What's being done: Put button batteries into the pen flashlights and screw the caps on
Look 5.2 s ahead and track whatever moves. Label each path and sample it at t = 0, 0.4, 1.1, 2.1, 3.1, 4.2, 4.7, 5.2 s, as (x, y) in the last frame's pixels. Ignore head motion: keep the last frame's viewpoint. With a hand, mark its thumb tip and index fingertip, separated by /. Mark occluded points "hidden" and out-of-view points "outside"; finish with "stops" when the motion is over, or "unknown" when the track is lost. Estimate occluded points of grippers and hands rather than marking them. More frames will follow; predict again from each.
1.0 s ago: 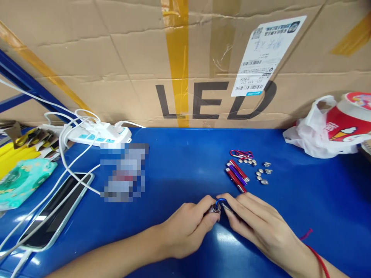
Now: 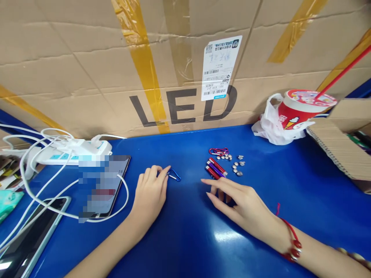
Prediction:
blue pen flashlight: hidden hidden (144, 176) (156, 166) (151, 170) stops
blue carabiner clip: (174, 175) (159, 166) (154, 166) (165, 162) stops
red pen flashlight: (212, 173) (212, 173) (212, 173) (214, 175) (200, 203) (186, 208) (190, 210) (191, 209)
left hand: (166, 175)/(170, 167) (149, 170)/(155, 159) (162, 186)/(156, 171) (148, 178)/(160, 170) (190, 200)/(194, 197) (186, 205)/(193, 204) (190, 208)/(195, 205) (189, 204)/(195, 196)
right hand: (211, 195)/(200, 182) (211, 212)/(199, 205) (212, 201)/(201, 196) (223, 184)/(213, 181) (209, 209)/(198, 200) (229, 165)/(230, 149) (230, 166)/(222, 156) (229, 169)/(224, 160)

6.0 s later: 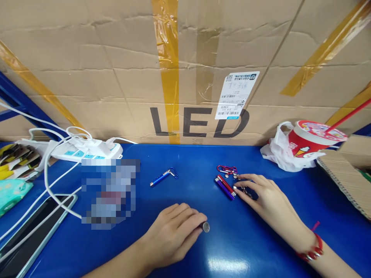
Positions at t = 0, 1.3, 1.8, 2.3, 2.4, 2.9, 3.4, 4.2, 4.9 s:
red pen flashlight: (203, 226) (198, 225) (198, 225) (199, 224) (198, 222) (204, 226) (203, 229) (204, 231) (200, 234)
silver button battery: hidden hidden (238, 189) (236, 192) (236, 190) (218, 225) (213, 229) hidden hidden
right hand: (236, 188)/(234, 188) (235, 193)/(233, 187) (238, 191)/(236, 189) (236, 191)/(235, 192) (237, 190)/(236, 190) (228, 231)/(219, 227) (225, 236)/(213, 230) (221, 236)/(212, 232) (241, 187)/(233, 175)

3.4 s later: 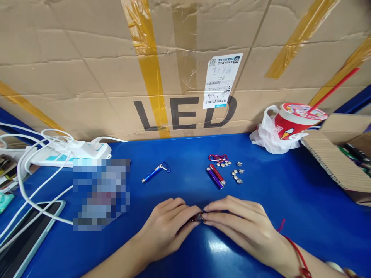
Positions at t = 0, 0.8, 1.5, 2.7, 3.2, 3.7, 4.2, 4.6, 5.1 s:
red pen flashlight: (194, 219) (196, 220) (192, 223) (195, 223) (196, 227) (199, 228) (198, 220) stops
silver button battery: (223, 165) (223, 165) hidden hidden (227, 174) (210, 203) (208, 215) (208, 216) hidden
left hand: (197, 219)/(202, 214) (197, 219)/(202, 213) (191, 221)/(198, 217) (193, 223)/(202, 219) (196, 227)/(204, 225) (201, 230)/(206, 221) (199, 225)/(205, 212) stops
right hand: (214, 222)/(203, 218) (211, 222)/(203, 220) (230, 174)/(223, 164) (229, 175)/(221, 170) (229, 175)/(225, 175) (215, 206)/(212, 206) (215, 217)/(209, 217) (213, 217)/(206, 219) (219, 207)/(216, 213)

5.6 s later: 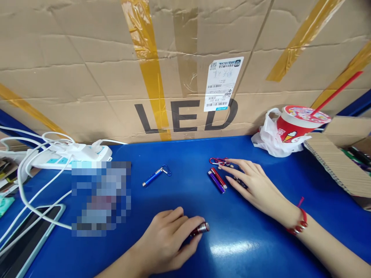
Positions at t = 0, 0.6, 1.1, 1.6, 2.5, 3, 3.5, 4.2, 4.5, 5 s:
red pen flashlight: (198, 230) (198, 231) (198, 234) (197, 232) (198, 229) (196, 229) (194, 230) (193, 225) (184, 223) (189, 219)
silver button battery: hidden hidden (228, 179) (224, 190) (207, 227) hidden hidden hidden hidden hidden
silver flashlight end cap: (244, 177) (244, 177) (244, 177) (244, 177) (244, 177) (244, 177) (244, 177) (238, 172) (227, 182) (213, 204)
left hand: (199, 231)/(206, 223) (198, 233)/(205, 223) (199, 235)/(206, 226) (200, 236)/(207, 221) (200, 235)/(205, 218) (198, 233)/(207, 219) (195, 234)/(204, 228) (194, 227)/(203, 218) (187, 222)/(197, 217) (189, 220)/(196, 226)
right hand: (230, 178)/(219, 168) (228, 180)/(221, 171) (228, 181)/(229, 178) (228, 190)/(226, 187) (210, 232)/(208, 232) (230, 188)/(226, 184) (243, 170)/(239, 168) (240, 173)/(240, 174) (233, 183)/(229, 182) (221, 204)/(214, 205)

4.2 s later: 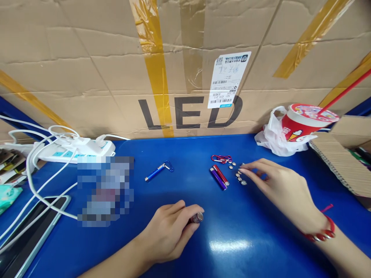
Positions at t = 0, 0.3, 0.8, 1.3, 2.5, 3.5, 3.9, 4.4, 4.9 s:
red pen flashlight: (194, 219) (186, 216) (191, 213) (191, 215) (204, 223) (198, 216) (199, 224) (200, 228) (200, 222)
silver flashlight end cap: (240, 169) (229, 178) (215, 199) (215, 201) (210, 222) (205, 216) (209, 225) (208, 229) (210, 223)
left hand: (195, 220)/(205, 212) (189, 216)/(199, 211) (190, 213)/(197, 219) (198, 219)/(200, 206) (197, 222)/(211, 215) (200, 216)/(207, 224) (203, 224)/(212, 228) (201, 228)/(208, 231) (202, 223)/(211, 223)
right hand: (242, 170)/(242, 171) (235, 180)/(231, 179) (223, 199)/(216, 200) (217, 200)/(215, 201) (207, 223)/(214, 230) (218, 217)/(207, 220) (224, 221)/(211, 225) (206, 225)/(211, 233) (201, 226)/(219, 243)

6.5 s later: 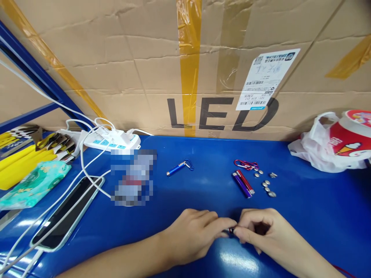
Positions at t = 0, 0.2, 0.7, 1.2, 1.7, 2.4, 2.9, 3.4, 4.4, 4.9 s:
red pen flashlight: (225, 231) (224, 227) (224, 222) (225, 224) (222, 223) (222, 223) (222, 222) (220, 220) stops
silver flashlight end cap: (231, 231) (229, 226) (231, 223) (232, 225) (231, 223) (228, 224) (229, 223) (229, 219) stops
left hand: (227, 233)/(233, 225) (224, 227)/(230, 222) (222, 222)/(227, 219) (223, 225)/(228, 222) (225, 227)/(228, 226) (226, 227)/(223, 229) (223, 222)/(228, 222) stops
right hand: (229, 226)/(243, 247) (229, 222)/(238, 238) (246, 226)/(232, 223) (244, 228)/(234, 228) (244, 223)/(234, 224) (227, 220)/(230, 230) (231, 223)/(231, 224) (242, 221)/(231, 220) (232, 223)/(233, 223) (242, 219)/(231, 218)

